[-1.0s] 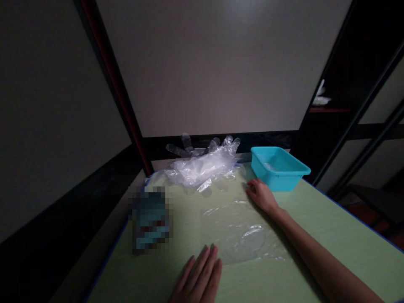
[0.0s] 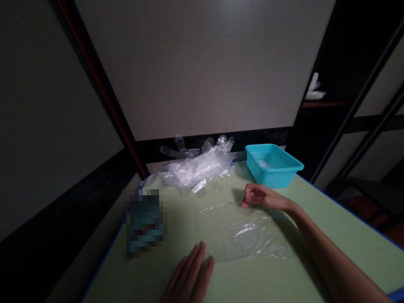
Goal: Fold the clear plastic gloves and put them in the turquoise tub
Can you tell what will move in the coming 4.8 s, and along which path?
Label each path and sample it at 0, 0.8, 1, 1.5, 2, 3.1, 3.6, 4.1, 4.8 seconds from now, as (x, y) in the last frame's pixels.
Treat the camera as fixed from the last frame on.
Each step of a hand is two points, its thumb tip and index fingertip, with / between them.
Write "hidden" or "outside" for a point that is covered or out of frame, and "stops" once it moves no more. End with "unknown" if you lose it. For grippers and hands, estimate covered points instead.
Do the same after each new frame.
right hand: (246, 198)/(250, 199) (250, 202)/(250, 206) (254, 206)/(253, 213) (257, 210)/(258, 220) (255, 210)/(259, 221) (248, 196)/(247, 205) (247, 196)/(248, 204) (245, 197)/(241, 200) (232, 211)/(219, 202)

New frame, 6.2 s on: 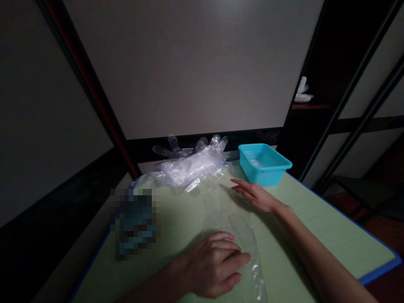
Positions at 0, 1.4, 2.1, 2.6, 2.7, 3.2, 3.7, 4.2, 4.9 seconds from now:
clear plastic glove: (234, 240) (238, 247) stops
left hand: (243, 282)/(253, 261) (210, 200)/(227, 213) (193, 190)/(209, 195) (211, 201)/(225, 211) (212, 202)/(225, 211) (196, 193)/(209, 196) (208, 201)/(222, 211) (204, 199)/(216, 204) (209, 202)/(223, 211)
right hand: (239, 192)/(230, 182) (238, 209)/(246, 220) (247, 193)/(254, 202) (235, 211)/(242, 222) (233, 212)/(240, 222) (246, 197)/(249, 207) (242, 201)/(245, 219) (238, 204)/(243, 220) (243, 203)/(246, 217)

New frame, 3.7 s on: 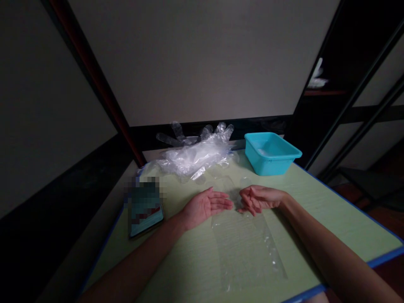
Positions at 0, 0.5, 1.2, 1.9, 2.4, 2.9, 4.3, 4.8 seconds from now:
clear plastic glove: (242, 230) (243, 228) (243, 229) (241, 228) (242, 227) (243, 229) (240, 210) (237, 199)
left hand: (215, 188)/(229, 197) (210, 185)/(222, 190) (215, 189)/(229, 198) (204, 183)/(216, 184) (217, 192)/(231, 199) (220, 195)/(232, 200) (216, 187)/(231, 200) (224, 197)/(231, 198)
right hand: (250, 188)/(251, 205) (245, 191)/(249, 206) (251, 190)/(252, 204) (266, 186)/(263, 189) (277, 230)/(278, 236) unknown

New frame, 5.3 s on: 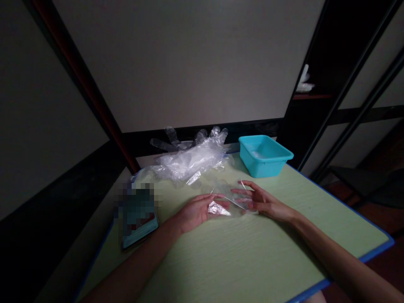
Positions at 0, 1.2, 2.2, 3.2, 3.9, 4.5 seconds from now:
left hand: (216, 197)/(224, 198) (213, 197)/(214, 189) (215, 200)/(218, 190) (214, 204)/(216, 190) (213, 205)/(216, 190) (219, 215)/(221, 196)
right hand: (250, 208)/(241, 184) (249, 196)/(248, 175) (249, 191)/(246, 187) (244, 196)/(240, 185) (247, 199)/(242, 185) (252, 217)/(244, 188)

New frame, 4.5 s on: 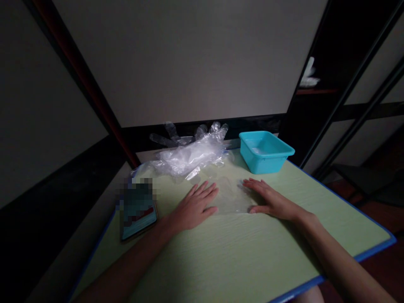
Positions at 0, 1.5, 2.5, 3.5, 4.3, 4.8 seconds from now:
clear plastic glove: (231, 196) (231, 199) (232, 201) (232, 199) (235, 202) (234, 213)
left hand: (217, 210)/(220, 191) (242, 240)/(237, 205) (229, 229)/(225, 198) (221, 216)/(225, 206) (217, 202)/(218, 205) (218, 197)/(216, 199)
right hand: (250, 212)/(243, 184) (241, 243)/(233, 201) (260, 245)/(250, 211) (254, 212)/(248, 211) (257, 197)/(258, 203) (248, 190)/(252, 195)

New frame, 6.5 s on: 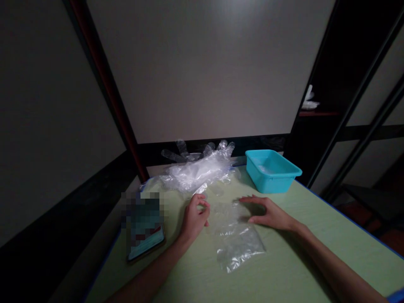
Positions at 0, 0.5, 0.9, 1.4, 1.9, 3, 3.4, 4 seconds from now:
left hand: (209, 207)/(205, 200) (208, 209)/(207, 202) (208, 210)/(208, 203) (210, 213)/(213, 200) (212, 213)/(214, 203) (210, 214)/(215, 205) (250, 239)/(244, 205) (252, 247)/(239, 203)
right hand: (248, 222)/(239, 201) (257, 247)/(239, 204) (252, 239)/(241, 202) (238, 231)/(233, 203) unknown

